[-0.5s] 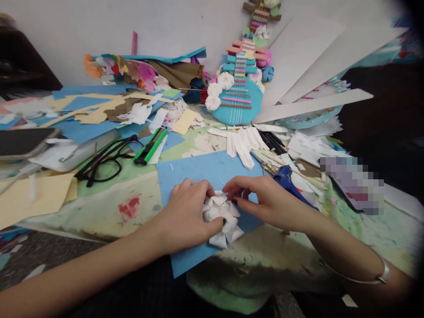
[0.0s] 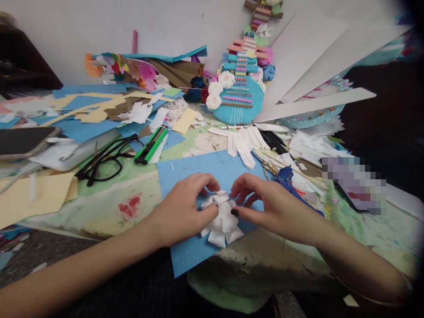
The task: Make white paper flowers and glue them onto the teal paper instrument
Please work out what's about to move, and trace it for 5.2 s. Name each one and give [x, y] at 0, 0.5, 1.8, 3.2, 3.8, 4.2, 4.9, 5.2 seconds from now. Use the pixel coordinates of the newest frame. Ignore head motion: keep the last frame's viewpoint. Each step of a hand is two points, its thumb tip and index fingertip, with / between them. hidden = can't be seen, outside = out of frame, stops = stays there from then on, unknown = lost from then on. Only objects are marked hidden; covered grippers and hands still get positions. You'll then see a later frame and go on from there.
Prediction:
left hand: [213, 204]/[219, 195] [216, 200]/[226, 200] [217, 200]/[229, 194] [213, 241]/[230, 202] [216, 232]/[229, 201] [205, 248]/[223, 197] [220, 235]/[235, 209] [222, 235]/[236, 209]
right hand: [237, 207]/[233, 198] [243, 245]/[230, 223] [238, 230]/[228, 211] [238, 232]/[237, 202] [241, 233]/[238, 206] [242, 235]/[242, 221] [237, 228]/[235, 222] [235, 227]/[234, 225]

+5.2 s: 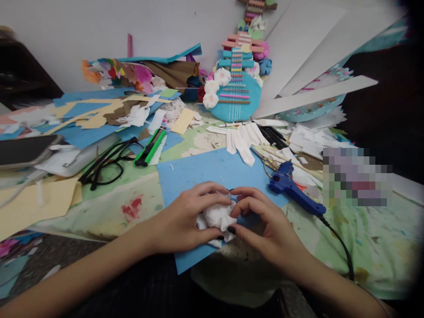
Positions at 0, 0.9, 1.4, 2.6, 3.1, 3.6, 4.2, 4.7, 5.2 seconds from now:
white paper flower: [217, 220] [219, 219] [219, 221] [225, 218] [228, 217] [230, 222] [234, 224] [238, 226] [239, 226]
left hand: [223, 232]/[235, 205] [221, 229]/[234, 204] [224, 230]/[236, 206] [229, 226]/[234, 203] [232, 222]/[234, 199] [228, 214]/[232, 199] [232, 209]/[239, 210] [231, 213]/[236, 217] [231, 211]/[236, 218]
right hand: [235, 224]/[234, 222] [238, 219]/[238, 223] [233, 213]/[231, 214] [246, 203]/[242, 198] [240, 203]/[231, 202] [243, 212]/[230, 202] [256, 212]/[246, 208] [288, 193]/[293, 180] [292, 194]/[295, 184]

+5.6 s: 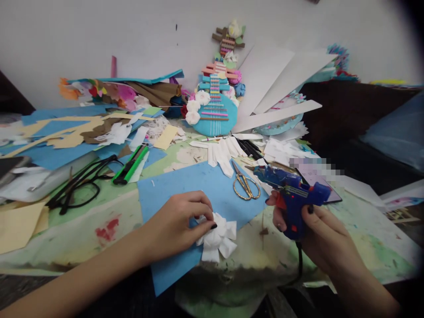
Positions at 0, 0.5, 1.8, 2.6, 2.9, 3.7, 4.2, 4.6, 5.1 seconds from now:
blue hot glue gun: [293, 191] [283, 202] [272, 233] [266, 236] [268, 245] [275, 237] [259, 203] [253, 190] [248, 181]
white paper flower: [217, 237] [216, 235] [205, 249] [205, 249] [205, 249] [205, 249] [205, 249] [214, 234] [216, 230]
left hand: [211, 222]/[214, 228] [210, 216]/[216, 217] [251, 205]/[267, 235] [259, 237]/[260, 222] [259, 229]/[262, 224] [268, 238]/[261, 226] [209, 153]/[216, 174] [214, 238]/[203, 207] [216, 238]/[208, 218]
right hand: [302, 204]/[279, 199] [278, 216]/[281, 195] [262, 242]/[270, 218] [253, 246]/[265, 217] [259, 247]/[267, 219] [264, 256]/[270, 225] unknown

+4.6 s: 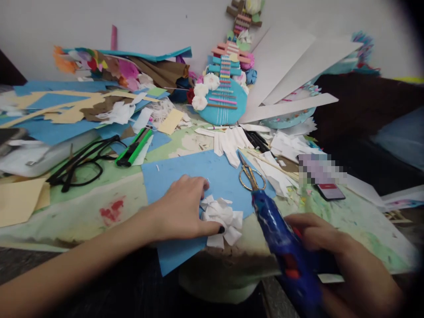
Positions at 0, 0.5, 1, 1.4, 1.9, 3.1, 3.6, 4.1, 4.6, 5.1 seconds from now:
blue hot glue gun: [261, 182] [255, 173] [259, 173] stops
white paper flower: [222, 221] [224, 217] [221, 204] [219, 201] [217, 199] [224, 204] [222, 196] [221, 194] [215, 197] [200, 194]
thin wooden stick: [272, 166] hidden hidden hidden hidden hidden [278, 166] [294, 143] [281, 154] [349, 148]
left hand: [221, 225]/[209, 195] [222, 226]/[214, 205] [221, 209]/[216, 196] [222, 205]/[221, 198] [226, 206]/[223, 199] [225, 198]/[222, 198] [222, 188]/[220, 191] [216, 186]/[214, 188] [207, 186]/[207, 186] [196, 182]/[201, 179]

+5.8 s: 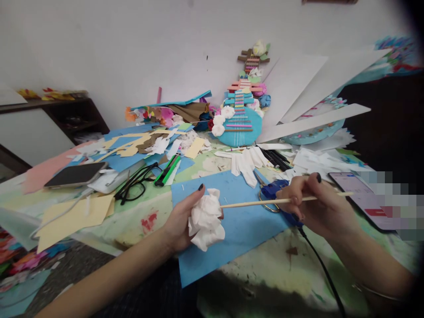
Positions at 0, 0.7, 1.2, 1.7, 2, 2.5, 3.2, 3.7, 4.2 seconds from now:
white paper flower: [206, 219] [206, 222] [204, 221] [206, 216] [208, 213] [215, 207] stops
thin wooden stick: [285, 201] [275, 203] [274, 200] [274, 204] [275, 204] [276, 199] [268, 199] [270, 199] [274, 198]
left hand: [206, 185]/[216, 205] [210, 187]/[218, 208] [211, 196]/[218, 202] [211, 190]/[215, 196] [213, 187]/[217, 194] [217, 197]/[217, 174] [220, 213]/[222, 185] [223, 217]/[223, 188] [224, 221]/[220, 188]
right hand: [308, 173]/[297, 205] [300, 178]/[284, 206] [299, 177]/[282, 199] [293, 180]/[289, 204] [288, 183]/[283, 205] [279, 180]/[274, 200] [278, 186]/[277, 202] [280, 183]/[278, 201] [281, 181]/[280, 201]

